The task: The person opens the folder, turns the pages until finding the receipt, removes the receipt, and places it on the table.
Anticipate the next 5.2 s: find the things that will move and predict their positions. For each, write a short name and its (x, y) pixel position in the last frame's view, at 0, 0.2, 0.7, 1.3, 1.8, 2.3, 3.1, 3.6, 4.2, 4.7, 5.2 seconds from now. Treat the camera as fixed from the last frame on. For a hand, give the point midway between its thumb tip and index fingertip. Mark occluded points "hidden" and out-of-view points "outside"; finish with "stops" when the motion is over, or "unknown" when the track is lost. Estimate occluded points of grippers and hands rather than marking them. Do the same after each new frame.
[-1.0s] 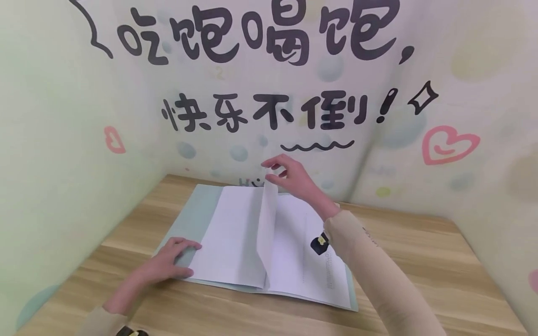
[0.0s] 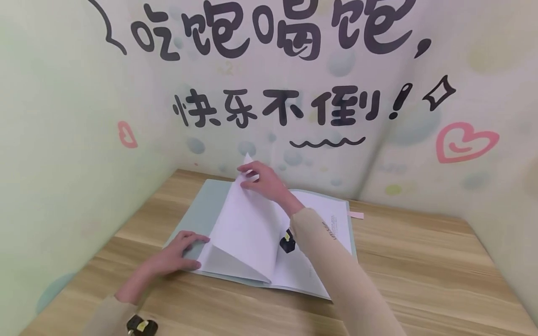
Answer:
right hand: (239, 177) (235, 182) (228, 197) (228, 210) (228, 214) (228, 210) (289, 184) (332, 187) (355, 201) (349, 213) (346, 219)

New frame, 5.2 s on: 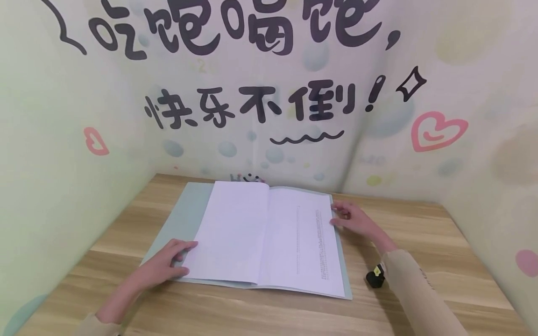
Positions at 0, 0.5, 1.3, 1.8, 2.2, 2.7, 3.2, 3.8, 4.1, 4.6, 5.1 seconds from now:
white page with lengthwise text: (301, 240) (300, 240) (301, 239) (301, 238) (301, 238) (302, 235) (293, 231) (272, 228) (261, 229) (233, 232) (224, 232)
left hand: (194, 257) (193, 257) (194, 257) (193, 257) (193, 257) (193, 257) (193, 258) (192, 257) (189, 250) stops
right hand: (329, 213) (328, 212) (327, 209) (327, 212) (327, 213) (330, 203) (317, 183) (279, 164) (256, 163) (227, 172) (212, 189)

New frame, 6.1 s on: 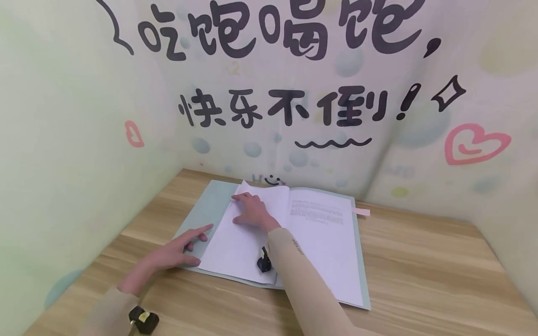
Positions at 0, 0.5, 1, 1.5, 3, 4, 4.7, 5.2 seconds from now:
left hand: (206, 244) (207, 251) (212, 250) stops
right hand: (232, 208) (232, 213) (232, 213) (247, 195) (348, 202) (350, 218) stops

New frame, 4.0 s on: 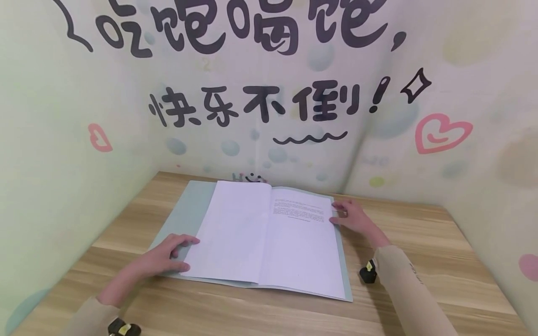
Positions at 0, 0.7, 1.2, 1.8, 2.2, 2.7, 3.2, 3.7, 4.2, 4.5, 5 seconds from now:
white page with printed paragraph: (303, 241) (303, 241) (302, 241) (303, 240) (304, 238) (306, 234) (303, 228) (295, 225) (279, 226) (269, 223) (247, 227)
right hand: (330, 211) (330, 211) (328, 209) (328, 202) (330, 201) (330, 197) (325, 179) (311, 168) (292, 158) (276, 154) (248, 158)

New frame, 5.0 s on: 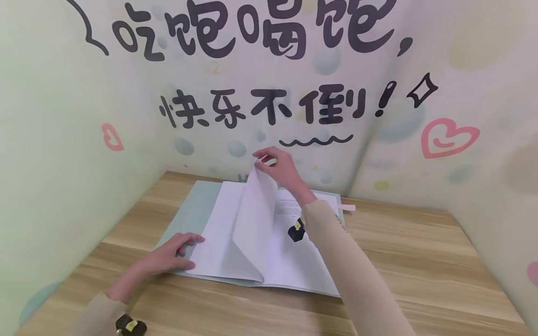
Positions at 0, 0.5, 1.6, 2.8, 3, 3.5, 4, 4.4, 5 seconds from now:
white page with printed paragraph: (254, 226) (237, 229) (232, 234) (233, 235) (233, 235) (233, 235) (236, 232) stops
left hand: (199, 252) (197, 253) (192, 244) (193, 252) (198, 252) stops
right hand: (254, 159) (236, 171) (225, 198) (223, 215) (224, 215) (223, 216) (223, 215) (236, 204) (284, 190)

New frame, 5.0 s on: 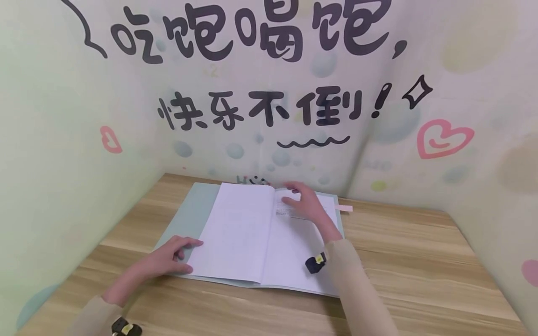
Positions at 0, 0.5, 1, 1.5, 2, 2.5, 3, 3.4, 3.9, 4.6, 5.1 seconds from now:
white page with printed paragraph: (303, 242) (303, 242) (303, 242) (303, 242) (303, 242) (303, 242) (305, 243) (306, 243) (307, 241) (307, 238) (309, 233)
right hand: (282, 191) (317, 193) (330, 206) (330, 216) (330, 218) (329, 218) (328, 217) (329, 216) (333, 209) (332, 209) (333, 193)

